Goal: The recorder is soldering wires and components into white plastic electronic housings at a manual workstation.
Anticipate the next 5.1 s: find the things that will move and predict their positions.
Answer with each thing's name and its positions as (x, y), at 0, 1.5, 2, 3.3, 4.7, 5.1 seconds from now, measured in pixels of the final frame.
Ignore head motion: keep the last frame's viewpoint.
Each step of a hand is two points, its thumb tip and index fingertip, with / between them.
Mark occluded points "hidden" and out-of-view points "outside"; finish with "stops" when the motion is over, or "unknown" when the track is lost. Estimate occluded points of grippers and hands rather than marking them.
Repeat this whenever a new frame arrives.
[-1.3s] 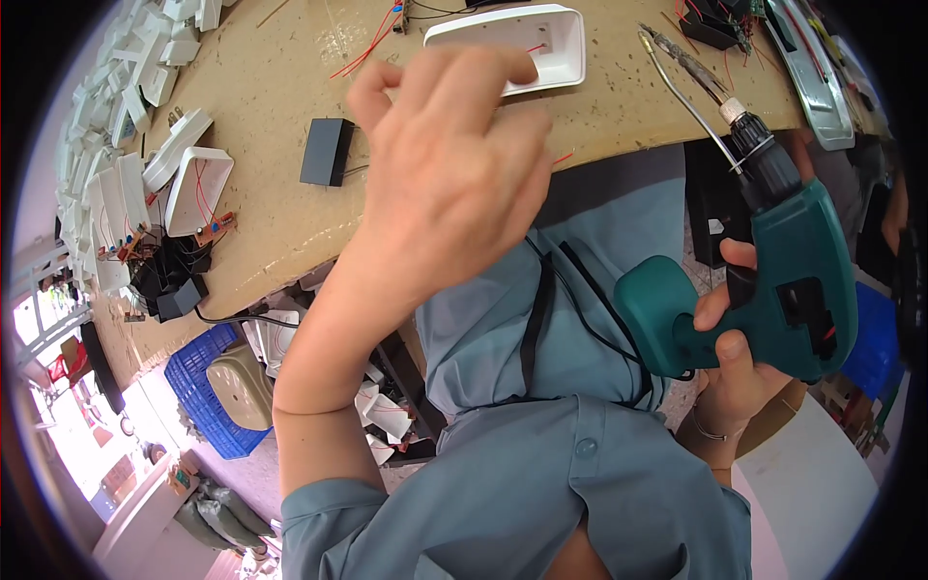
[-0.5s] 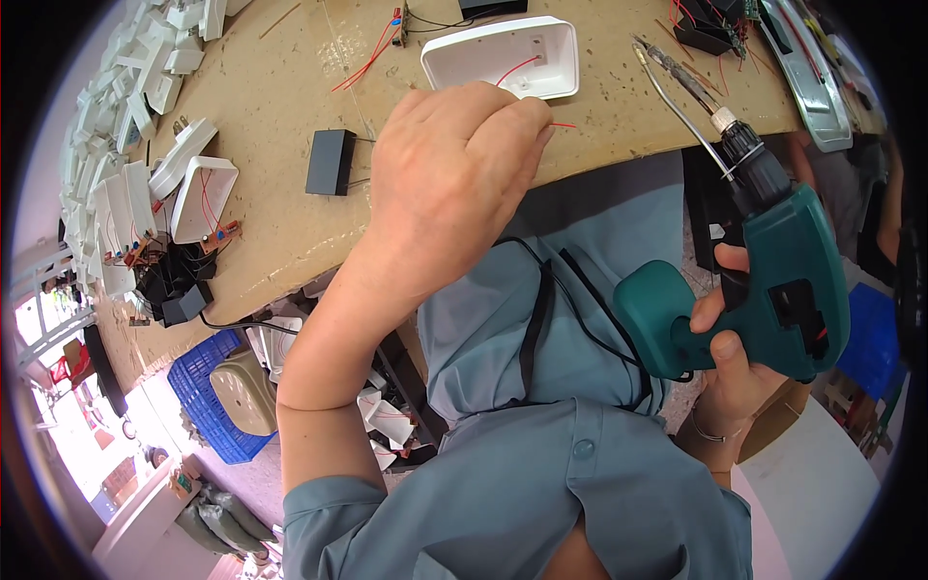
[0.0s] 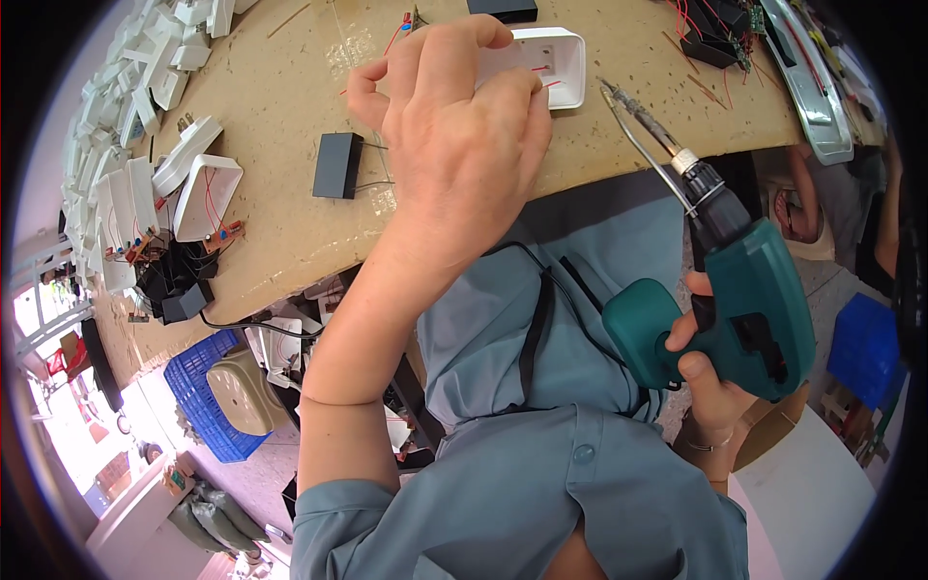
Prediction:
teal soldering gun: (750, 302) (714, 307) (692, 278) (680, 248) (681, 251) (669, 253)
white plastic housing: (522, 65) (540, 66) (543, 65) stops
left hand: (536, 101)/(534, 80) (542, 50)/(537, 43) (539, 50)/(533, 46) (532, 56)/(521, 50) (522, 46)/(517, 41) (523, 45)/(515, 39)
right hand: (682, 352)/(723, 267) (637, 357)/(665, 287) (617, 337)/(633, 277) (617, 307)/(631, 267) (616, 312)/(635, 266) (601, 315)/(646, 253)

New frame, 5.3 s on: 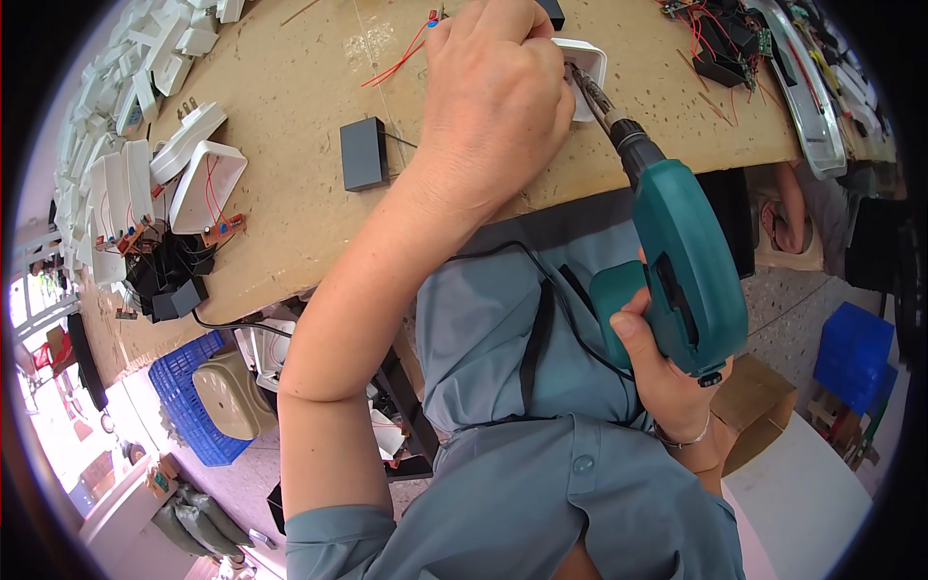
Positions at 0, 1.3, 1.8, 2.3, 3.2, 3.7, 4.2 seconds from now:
teal soldering gun: (686, 261) (756, 284) (772, 258) (763, 248) (784, 246) (782, 235) (790, 254)
white plastic housing: (574, 75) (532, 81) (126, 128) (105, 179) (99, 200) stops
black box with wired circuit board: (364, 154) (346, 158) (265, 191) hidden hidden hidden hidden
white plastic housing: hidden hidden outside outside outside outside (556, 136)
left hand: (555, 70)/(551, 62) (526, 95)/(519, 31) (111, 167)/(123, 148) (111, 180)/(82, 202) outside outside (541, 98)/(542, 87)
right hand: (616, 318)/(661, 263) (690, 328)/(732, 254) (728, 292)/(764, 232) (720, 282)/(752, 222) (748, 284)/(771, 213) (750, 270)/(769, 208) (750, 292)/(776, 226)

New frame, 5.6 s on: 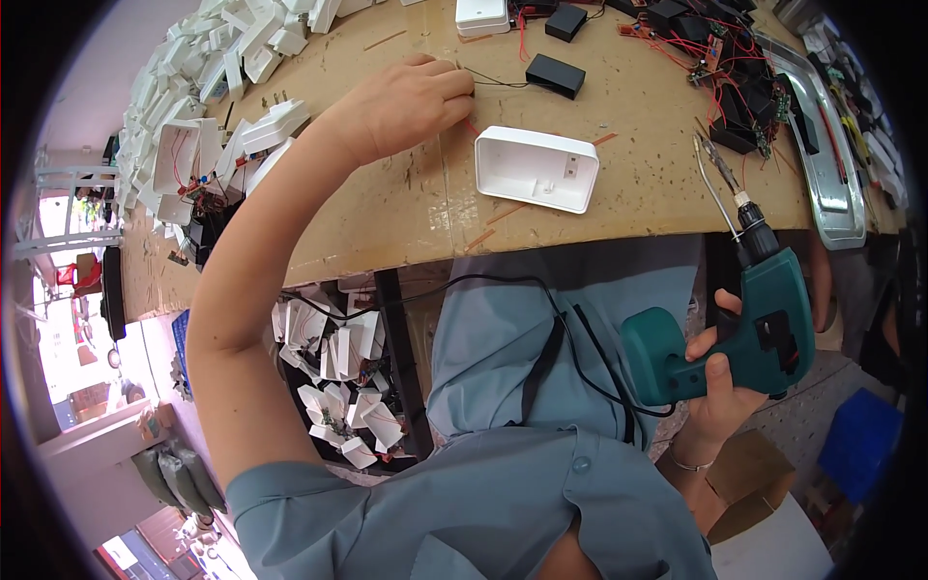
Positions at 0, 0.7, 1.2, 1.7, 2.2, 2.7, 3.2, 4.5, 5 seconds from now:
teal soldering gun: (768, 319) (759, 277) (671, 195) (666, 211) (659, 203) (669, 200) (691, 193) (705, 362) (700, 335)
white plastic housing: (536, 170) (536, 170) (536, 170) (536, 170) (536, 170) (536, 170) (536, 170) (561, 160) (562, 160)
black box with wired circuit board: (554, 75) (427, 105) (440, 142) (442, 145) (442, 146) (454, 166) (451, 157) (439, 155) (440, 155)
left hand: (447, 110)/(458, 106) (315, 85)/(316, 80) (493, 201)/(499, 187) (534, 227)/(538, 216) (512, 218)/(513, 208) (555, 245)/(562, 225) (537, 211)/(539, 200) (557, 173)/(552, 162) (557, 173)/(553, 162)
right hand: (719, 349)/(759, 292) (729, 339)/(729, 243) (664, 227)/(643, 168) (666, 279)/(624, 187) (650, 259)/(619, 185) (669, 255)/(626, 186) (686, 241)/(648, 176) (637, 400)/(681, 331) (631, 380)/(673, 317)

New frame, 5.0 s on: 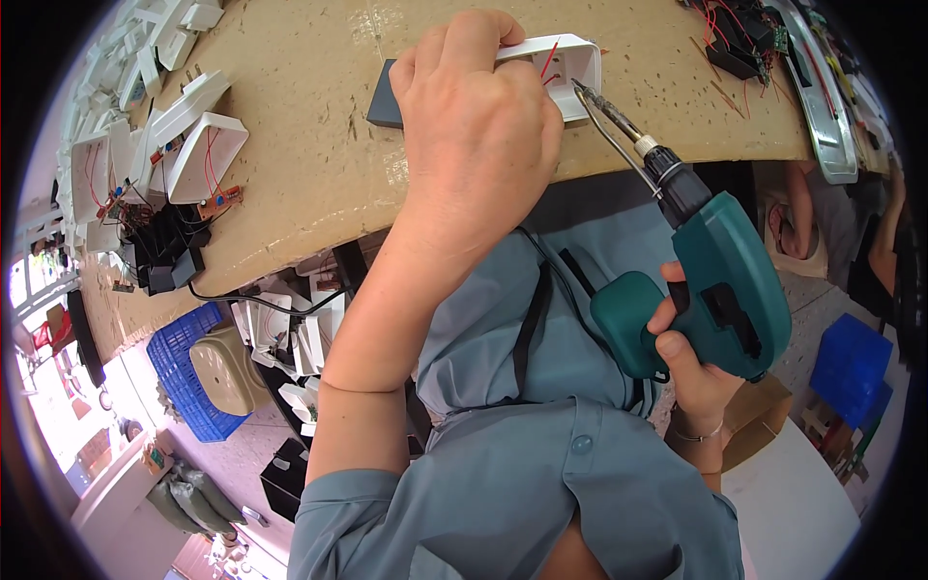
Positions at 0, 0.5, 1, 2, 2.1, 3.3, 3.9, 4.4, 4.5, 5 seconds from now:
teal soldering gun: (728, 278) (724, 258) (725, 255) (733, 263) (734, 263) (739, 277) (776, 304) (777, 301) (777, 300) (765, 308)
white plastic housing: (551, 75) (547, 76) (551, 75) (557, 76) (562, 76) (555, 75) (550, 72) (528, 70) (528, 70) (538, 73)
left hand: (542, 94)/(535, 82) (556, 64)/(549, 54) (551, 69)/(544, 62) (528, 87)/(521, 81) (518, 90)/(513, 83) (543, 94)/(533, 80) (543, 125)/(550, 94) (555, 128)/(569, 112) (553, 120)/(563, 107) (531, 87)/(532, 81)
right hand: (656, 336)/(693, 259) (655, 321)/(684, 257) (653, 319)/(681, 275) (657, 334)/(698, 253) (658, 333)/(698, 252) (668, 342)/(711, 257) (711, 356)/(759, 268) (719, 354)/(762, 264) (721, 353)/(761, 262) (704, 360)/(737, 267)

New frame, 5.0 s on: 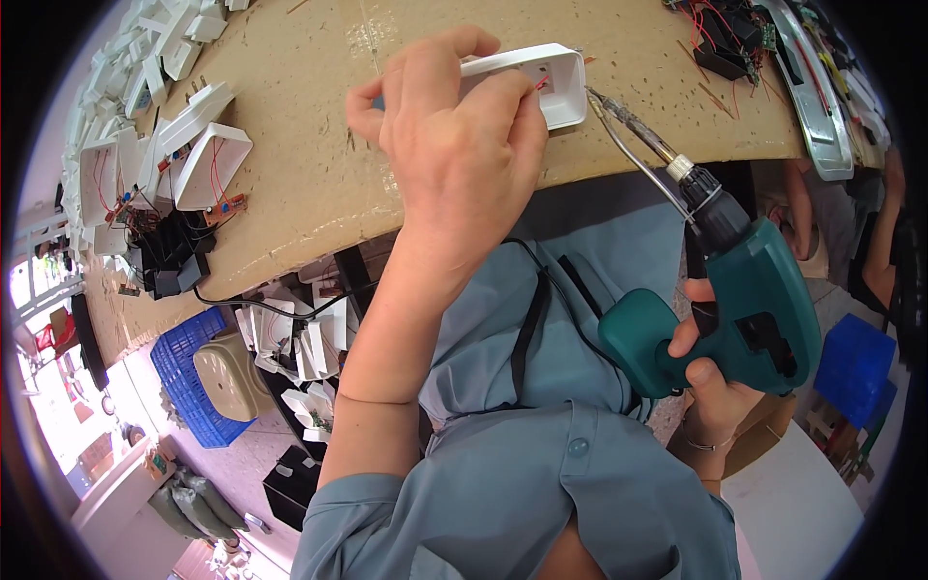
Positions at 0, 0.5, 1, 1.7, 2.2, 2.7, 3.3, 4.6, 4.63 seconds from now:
teal soldering gun: (757, 304) (739, 268) (730, 241) (731, 241) (731, 246) (730, 243) (726, 244) (782, 281) (781, 279)
white plastic housing: (525, 83) (540, 85) stops
left hand: (519, 96)/(520, 90) (511, 90)/(511, 101) (516, 87)/(519, 79) (514, 86)/(520, 80) (512, 96)/(514, 100) (517, 87)/(520, 80) (517, 85)/(519, 79) (539, 121)/(519, 39) (544, 130)/(524, 31)
right hand: (695, 358)/(728, 266) (676, 326)/(712, 241) (667, 304)/(696, 226) (667, 306)/(695, 246) (669, 316)/(696, 241) (665, 312)/(697, 240) (663, 314)/(695, 242) (725, 329)/(762, 240) (729, 326)/(765, 239)

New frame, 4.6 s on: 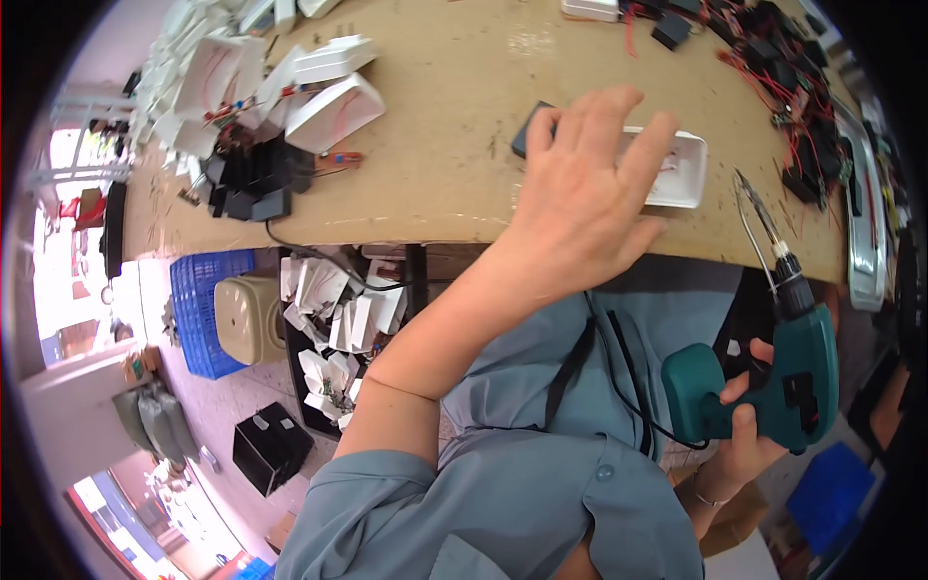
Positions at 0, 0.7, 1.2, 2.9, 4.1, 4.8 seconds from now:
teal soldering gun: (796, 377) (794, 369) (806, 359) (816, 374) (777, 255) (776, 239)
white plastic housing: (663, 168) (354, 82) (398, 96) stops
black box with wired circuit board: (529, 130) (285, 186) hidden hidden hidden hidden
white plastic housing: (590, 9) (590, 9) outside (680, 156) stops
black box with wired circuit board: hidden outside outside (643, 1) (547, 149) (547, 151)
left hand: (651, 202)/(668, 119) (369, 110)/(320, 74) (615, 2)/outside (630, 16)/(633, 18) (654, 236)/(655, 228) (673, 234)/(673, 227)
right hand: (748, 405)/(791, 342) (748, 395)/(794, 335) (763, 384)/(797, 328) (777, 394)/(809, 343) (774, 319)/(739, 223) (767, 299)/(735, 216)

